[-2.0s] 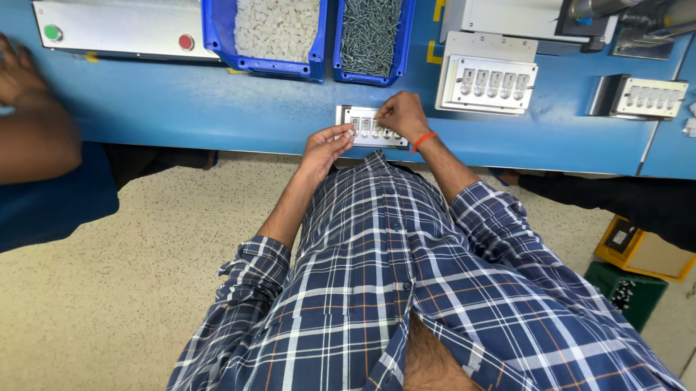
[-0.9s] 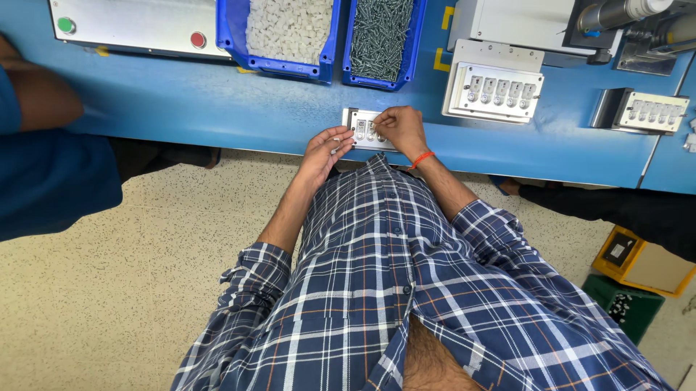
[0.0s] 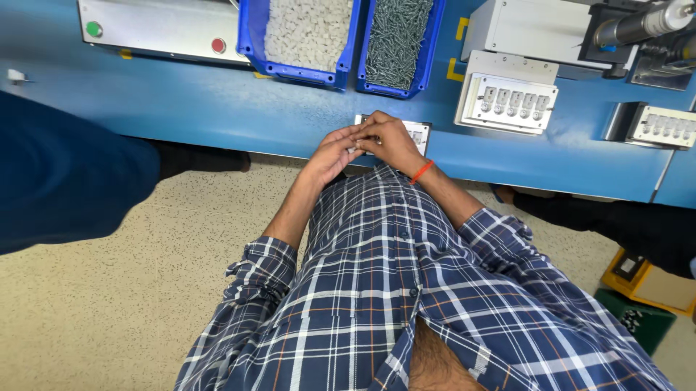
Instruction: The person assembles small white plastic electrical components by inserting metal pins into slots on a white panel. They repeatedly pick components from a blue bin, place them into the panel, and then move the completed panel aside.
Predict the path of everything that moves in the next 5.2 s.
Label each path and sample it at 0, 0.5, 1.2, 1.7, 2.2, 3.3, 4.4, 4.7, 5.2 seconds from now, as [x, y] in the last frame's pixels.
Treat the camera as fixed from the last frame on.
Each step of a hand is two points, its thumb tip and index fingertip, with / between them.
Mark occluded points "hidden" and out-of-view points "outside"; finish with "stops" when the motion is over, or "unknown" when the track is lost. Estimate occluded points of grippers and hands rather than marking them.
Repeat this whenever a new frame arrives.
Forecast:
white five-slot panel: [396, 136] [396, 136] [396, 136] [396, 136] [396, 136] [396, 136] [532, 156] [585, 157] [606, 180]
white five-slot panel: [513, 102] [513, 102] [513, 102] [513, 102] [513, 102] [513, 102] [513, 102] [496, 86] [479, 105]
bunch of assembled white electrical components: hidden hidden hidden [388, 130] [405, 134] [295, 125] [204, 58] stops
left hand: [357, 139]/[367, 125] [317, 82]/[315, 73] [343, 127]/[348, 118] [377, 134]/[376, 121] [393, 138]/[395, 126] [298, 108]/[309, 97] [407, 124]/[407, 100] [464, 121]/[491, 60] [438, 136]/[461, 83]
right hand: [358, 145]/[354, 135] [382, 125]/[381, 116] [381, 127]/[383, 122] [389, 137]/[395, 124] [404, 142]/[407, 130] [312, 142]/[299, 113] [515, 168]/[523, 137] [573, 170]/[576, 139] [572, 154]/[583, 107]

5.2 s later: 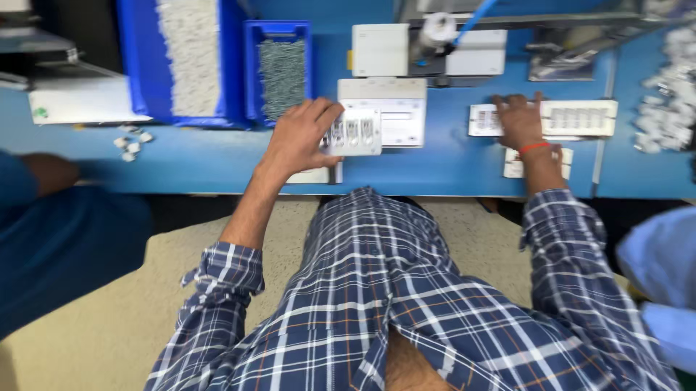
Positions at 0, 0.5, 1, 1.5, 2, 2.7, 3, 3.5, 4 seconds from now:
white five-slot panel: [346, 131] [302, 163] [298, 163] [291, 158] stops
white five-slot panel: [503, 119] [455, 132] [372, 116] [373, 121] [375, 107] stops
bunch of metal pins: hidden hidden hidden hidden hidden hidden hidden [261, 75] [286, 105]
left hand: [334, 162]/[336, 112] [299, 177]/[301, 147] [312, 179]/[303, 139] [346, 178]/[343, 137] [313, 179]/[292, 152] [280, 81]/[279, 62] [277, 79]/[272, 69] [266, 75]/[263, 69] [282, 105]/[287, 96]
right hand: [501, 144]/[497, 98] [464, 157]/[468, 108] [378, 139]/[369, 94] [387, 129]/[405, 90] outside [439, 152]/[440, 141] [437, 156]/[434, 147] [422, 157]/[421, 148] [343, 156]/[343, 148]

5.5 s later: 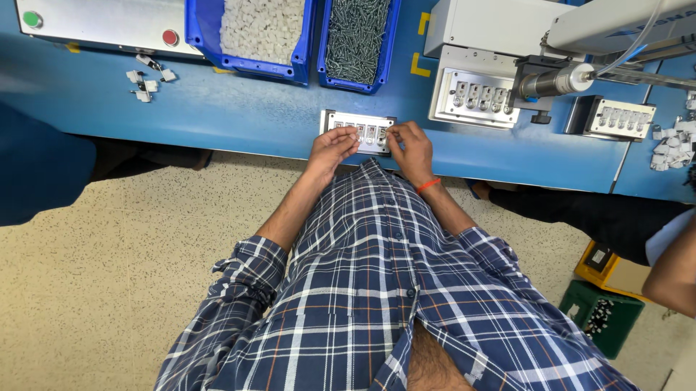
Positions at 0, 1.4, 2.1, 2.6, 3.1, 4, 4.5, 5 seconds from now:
bunch of metal pins: hidden hidden hidden hidden hidden [367, 113] [369, 128] [360, 133]
left hand: [352, 138]/[356, 130] [349, 143]/[349, 133] [352, 133]/[353, 124] [361, 76]/[370, 68] [356, 60]/[365, 56] [370, 109]/[368, 100] [343, 120]/[344, 111] [336, 139]/[332, 132]
right hand: [388, 135]/[390, 132] [366, 141]/[366, 127] [368, 139]/[370, 134] [364, 136]/[366, 132] [391, 143]/[395, 132] [378, 118]/[378, 108] [369, 132]/[370, 126] [361, 137]/[359, 127]

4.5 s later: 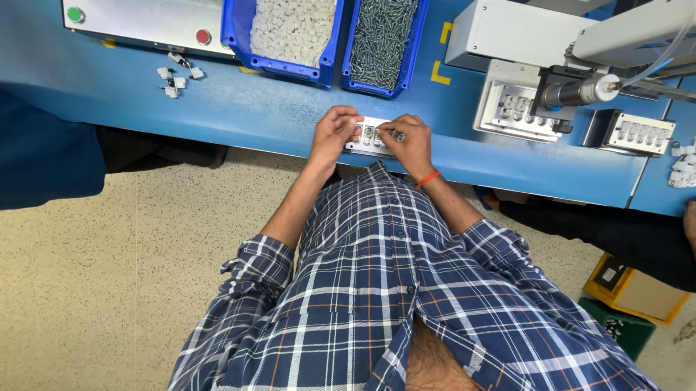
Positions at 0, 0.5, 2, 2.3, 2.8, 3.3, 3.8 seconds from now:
bunch of small white plastic pieces: hidden hidden [323, 15] [306, 25] [290, 30] hidden hidden
left hand: [354, 121]/[356, 113] [348, 140]/[343, 134] [327, 15]/[323, 4] [299, 10]/[312, 13] [286, 22]/[296, 25] [314, 88]/[321, 80] [349, 138]/[350, 162]
right hand: [379, 133]/[381, 127] [371, 139]/[370, 128] [395, 141]/[399, 130] [397, 138]/[400, 129] [355, 114]/[356, 100] [348, 130]/[348, 115] [354, 150]/[353, 137]

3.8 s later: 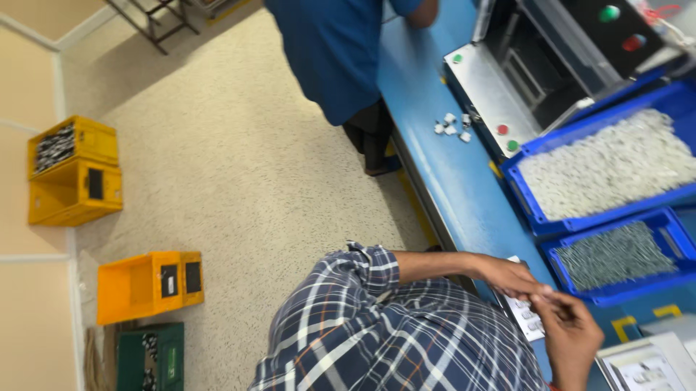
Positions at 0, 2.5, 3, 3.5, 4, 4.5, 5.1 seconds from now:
bunch of small white plastic pieces: hidden hidden hidden [501, 294] [516, 296] [533, 307] [495, 280]
left hand: [544, 287]/[518, 300] [528, 272]/[530, 281] [535, 269]/[537, 274] [508, 289]/[515, 291] [524, 293]/[524, 302] [538, 305]/[534, 312] [504, 284]/[511, 286]

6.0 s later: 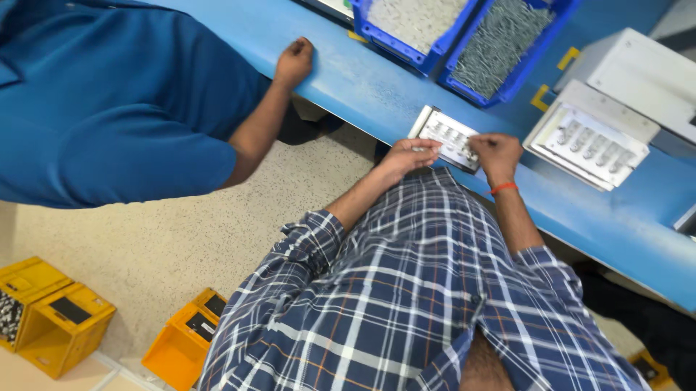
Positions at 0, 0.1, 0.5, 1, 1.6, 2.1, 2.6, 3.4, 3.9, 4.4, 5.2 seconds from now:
bunch of small white plastic pieces: [422, 149] [424, 150] [436, 150] [418, 156] [420, 158] [414, 155] [407, 159] [413, 149] hidden hidden hidden
left hand: [433, 152]/[438, 146] [436, 150]/[441, 145] [445, 148]/[449, 147] [424, 156]/[432, 149] [426, 146]/[438, 141] [422, 143]/[428, 144] [414, 145]/[418, 148] [423, 137]/[426, 135] [433, 115]/[434, 123] [421, 65]/[420, 53] [423, 149]/[426, 140]
right hand: [471, 143]/[473, 138] [470, 143]/[474, 137] [458, 151]/[460, 143] [462, 146]/[464, 141] [461, 142]/[466, 132] [458, 142]/[463, 137] [455, 141]/[458, 136] [453, 140]/[456, 134] [449, 138]/[450, 128] [450, 140]/[452, 133] [459, 138]/[462, 133]

